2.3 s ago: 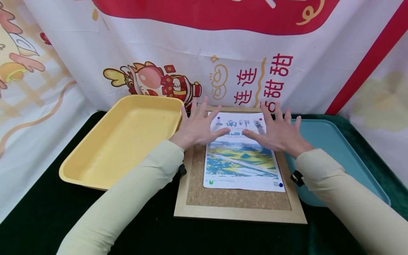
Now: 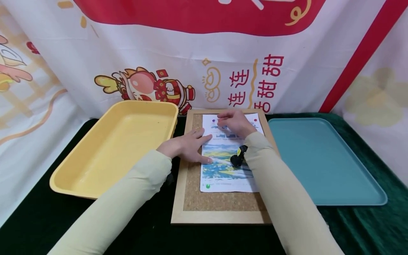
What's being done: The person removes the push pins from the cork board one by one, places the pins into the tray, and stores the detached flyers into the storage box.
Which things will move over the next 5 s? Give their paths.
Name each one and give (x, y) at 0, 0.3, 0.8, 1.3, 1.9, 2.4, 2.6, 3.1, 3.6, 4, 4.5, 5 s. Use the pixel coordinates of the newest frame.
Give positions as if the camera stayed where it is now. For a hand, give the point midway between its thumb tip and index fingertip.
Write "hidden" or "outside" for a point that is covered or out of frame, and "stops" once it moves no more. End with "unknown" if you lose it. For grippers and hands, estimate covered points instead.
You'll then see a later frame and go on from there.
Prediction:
right hand: (214, 120) (215, 119) (215, 119) (213, 120) (212, 122) (211, 121) (211, 121) (211, 121) (216, 122) (216, 122) (217, 124) (219, 127)

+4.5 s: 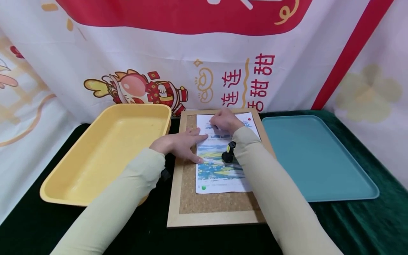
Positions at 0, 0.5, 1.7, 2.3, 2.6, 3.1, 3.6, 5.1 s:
purple push pin: hidden hidden (227, 121) (232, 118) (235, 116) (244, 114) (252, 110) (278, 118)
right hand: (211, 125) (213, 128) (225, 121) (229, 118) (232, 116) (240, 111) (247, 108) (275, 114)

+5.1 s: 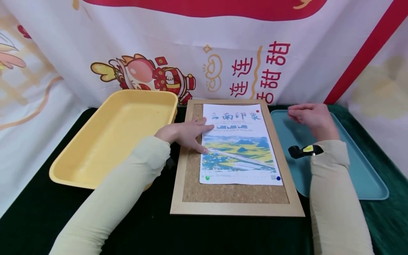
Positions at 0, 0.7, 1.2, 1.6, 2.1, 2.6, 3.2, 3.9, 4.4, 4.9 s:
purple push pin: (289, 112) (287, 121) (286, 121) (286, 121) (286, 121) (285, 120) (286, 121) (287, 119) hidden hidden
right hand: (285, 108) (285, 117) (284, 117) (285, 118) (284, 118) (284, 118) (284, 117) (284, 114) (279, 105) (267, 102)

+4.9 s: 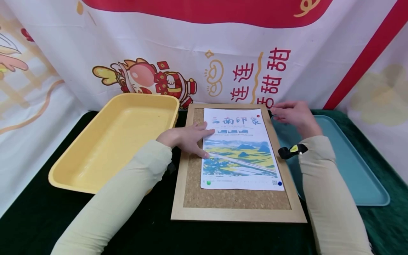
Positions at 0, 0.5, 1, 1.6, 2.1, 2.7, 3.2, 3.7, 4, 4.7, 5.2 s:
red push pin: (258, 116) (258, 116) (258, 116) (258, 116) (258, 116) (258, 116) (258, 117) (259, 118) (259, 119) (260, 121) (265, 122)
right hand: (268, 106) (262, 107) (259, 109) (257, 113) (255, 115) (254, 115) (255, 115) (255, 116) (256, 117) (256, 121) (261, 121)

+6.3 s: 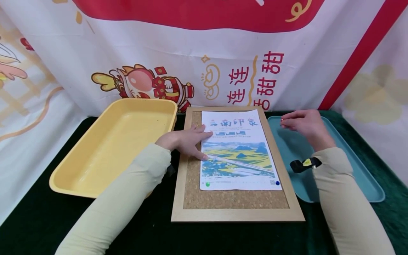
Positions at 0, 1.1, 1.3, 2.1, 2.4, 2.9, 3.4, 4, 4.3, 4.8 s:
red push pin: (282, 120) (285, 129) stops
right hand: (277, 118) (283, 126) (283, 126) (283, 128) (283, 129) (283, 129) (280, 123) (266, 119) (257, 121) (242, 126)

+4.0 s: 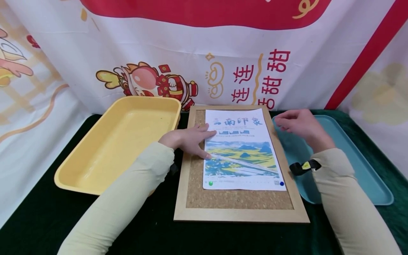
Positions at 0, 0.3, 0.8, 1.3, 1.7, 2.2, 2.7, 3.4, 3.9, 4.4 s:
right hand: (270, 119) (262, 120) (246, 125) (229, 136) (219, 146) (209, 163) (206, 175) (207, 182) stops

